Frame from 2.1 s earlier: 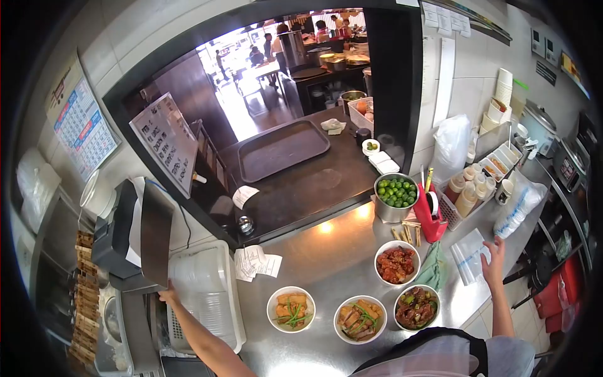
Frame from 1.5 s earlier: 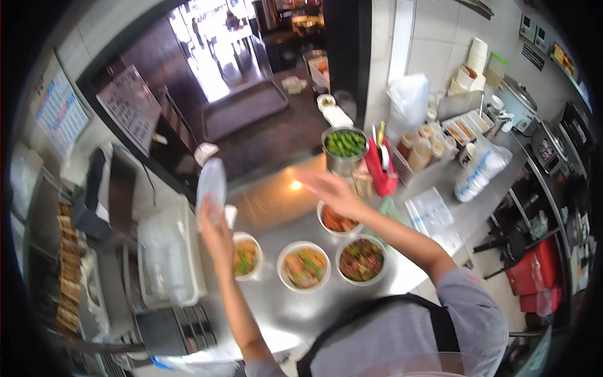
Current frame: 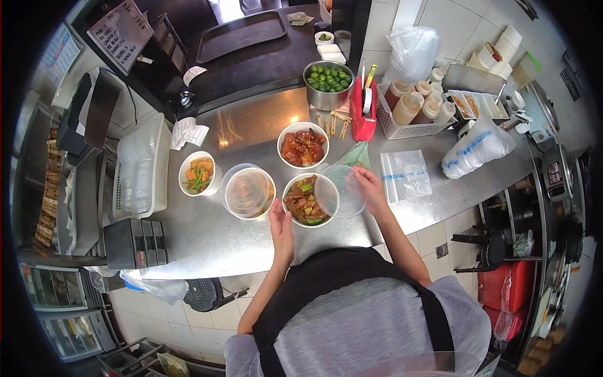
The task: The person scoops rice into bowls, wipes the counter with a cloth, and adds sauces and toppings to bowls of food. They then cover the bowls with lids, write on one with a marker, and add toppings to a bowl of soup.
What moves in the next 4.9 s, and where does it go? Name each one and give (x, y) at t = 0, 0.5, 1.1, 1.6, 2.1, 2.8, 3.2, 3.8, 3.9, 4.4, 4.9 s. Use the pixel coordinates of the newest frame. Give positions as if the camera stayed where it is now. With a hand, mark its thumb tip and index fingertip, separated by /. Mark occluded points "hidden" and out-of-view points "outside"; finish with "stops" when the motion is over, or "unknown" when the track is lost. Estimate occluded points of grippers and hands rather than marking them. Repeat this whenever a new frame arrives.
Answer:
paper bowl of beef and green pepper stir-fry: (309, 200) (310, 200) (310, 200) (312, 202) (313, 200) (317, 206) (320, 206) (318, 209) stops
paper bowl of tofu, meat and greens: (251, 194) (251, 194) (251, 194) (251, 194) (251, 194) (251, 194) (251, 194) (251, 194) (251, 194) (251, 194) (236, 196)
large clear plastic lid: (340, 191) (360, 172) (359, 174) (321, 194) (313, 198) (318, 206) (321, 206) (318, 209) stops
left hand: (287, 213)/(277, 199) (286, 210)/(277, 197) (283, 209)/(281, 197) (279, 205)/(278, 196) (290, 190)/(290, 181) (310, 198)/(302, 178) (307, 196)/(303, 180) (303, 183)/(307, 185) (302, 184)/(300, 181) (222, 186)/(222, 181) (215, 190)/(214, 184)
right hand: (357, 173)/(353, 167) (378, 157)/(370, 147) (376, 160)/(373, 152) (337, 173)/(332, 163) (331, 180)/(321, 172) (315, 200)/(314, 174) (326, 181)/(322, 175) (318, 180)/(315, 185) (320, 182)/(318, 180) (236, 184)/(229, 166) (228, 188)/(228, 166)

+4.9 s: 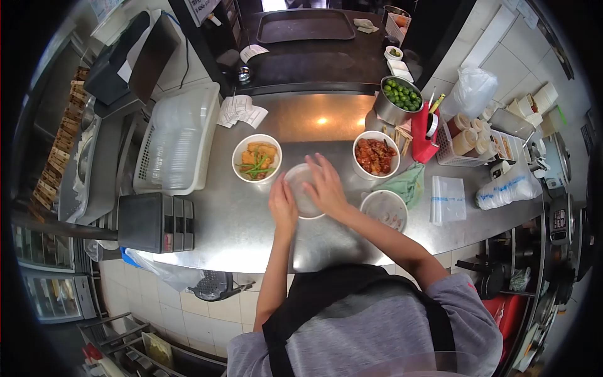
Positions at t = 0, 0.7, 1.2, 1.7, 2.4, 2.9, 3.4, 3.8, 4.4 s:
paper bowl of tofu, meat and greens: (307, 192) (301, 202) (299, 218) (299, 219) (300, 221) (299, 221) (304, 211) stops
large clear plastic lid: (307, 190) (301, 201) (299, 216) (300, 218) (301, 219) (299, 220) (304, 210) stops
left hand: (286, 181)/(283, 174) (276, 182)/(278, 177) (284, 192)/(290, 189) (284, 190)/(289, 189) (283, 191)/(292, 190) (284, 192)/(289, 187) (220, 153)/(221, 146) (154, 120)/(152, 121) (217, 109)/(211, 91)
right hand: (305, 182)/(311, 159) (302, 173)/(299, 168) (303, 192)/(299, 191) (304, 188)/(298, 190) (308, 191)/(304, 191) (308, 193)/(303, 192) (280, 243)/(277, 200) (285, 238)/(283, 196) (267, 140)/(283, 107)

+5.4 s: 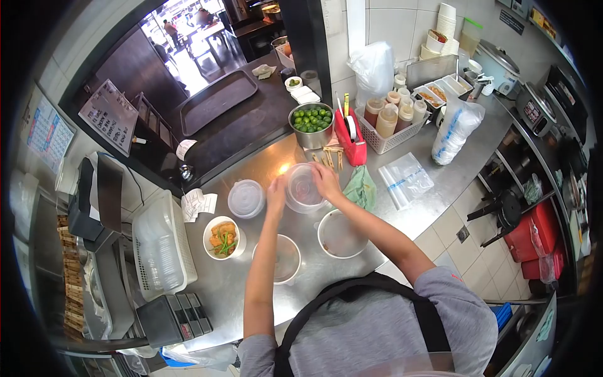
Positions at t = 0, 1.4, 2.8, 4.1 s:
small clear plastic lid: (246, 198) (246, 198) (241, 194) (217, 236)
left hand: (281, 178)/(284, 178) (296, 169)/(297, 175) (253, 198)/(248, 195) (199, 243)/(200, 244)
right hand: (313, 168)/(310, 164) (313, 162)/(317, 168) (265, 168)/(264, 160) (216, 218)/(214, 215)

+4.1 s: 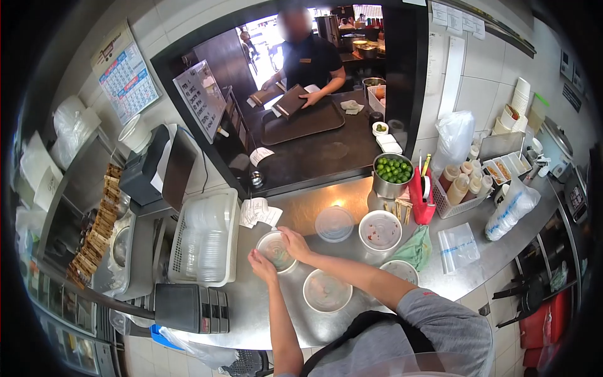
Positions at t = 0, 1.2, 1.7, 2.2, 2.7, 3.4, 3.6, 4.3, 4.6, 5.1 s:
strip of clear tape: hidden hidden hidden hidden (438, 235) (405, 219) (379, 231) (382, 232) hidden hidden
left hand: (256, 250)/(254, 251) (256, 243)/(256, 245) (254, 250)/(249, 246) (412, 201)/(408, 212) (425, 201)/(428, 209) (378, 191)/(375, 191) (355, 219)/(349, 218) (359, 224)/(364, 226) (402, 209)/(403, 206) (432, 202)/(432, 209)
right hand: (281, 234)/(280, 231) (273, 254)/(274, 233) (375, 197)/(377, 187) (437, 203)/(437, 202) (446, 251)/(446, 250) (430, 246)/(428, 247) (404, 238)/(405, 240) (404, 225)/(393, 226) (433, 200)/(438, 196) (454, 268)/(462, 267)

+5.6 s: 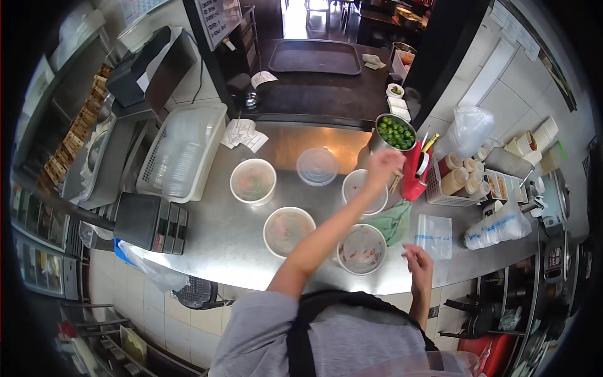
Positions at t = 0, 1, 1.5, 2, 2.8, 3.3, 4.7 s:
strip of clear tape: (400, 209) (254, 181) hidden hidden hidden hidden hidden
strip of clear tape: hidden hidden hidden (420, 216) (369, 245) (377, 245) (362, 257)
left hand: (400, 160)/(399, 157) (229, 182)/(238, 178) (293, 156)/(290, 150) (422, 180)/(422, 187) (346, 219)/(341, 211) (351, 216)/(345, 208) (335, 263)/(345, 248)
right hand: (407, 254)/(405, 250) (272, 169)/(265, 177) (429, 173)/(433, 173) (428, 233)/(436, 232) (392, 274)/(388, 273) (408, 269)/(403, 268) (404, 245)/(393, 244)

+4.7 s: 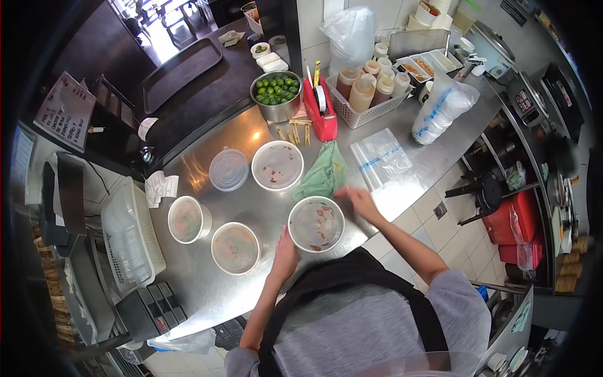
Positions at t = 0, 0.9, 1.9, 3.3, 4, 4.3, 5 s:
yellow marker pen: (317, 74) (317, 74) (317, 74) (316, 204) (334, 218) (324, 216) (324, 213)
black marker cap: hidden hidden hidden (303, 244) (284, 237) stops
strip of clear tape: hidden (349, 165) (232, 245) hidden hidden hidden hidden
left hand: (296, 245)/(295, 226) (333, 123)/(333, 124) (215, 257)/(211, 258) (310, 245)/(312, 250) (304, 241)/(293, 239) stops
right hand: (347, 188)/(337, 193) (366, 195)/(373, 192) (256, 235)/(252, 235) (299, 199)/(311, 225) (312, 215)/(311, 215) (307, 225)/(318, 226) (309, 222)/(319, 225)

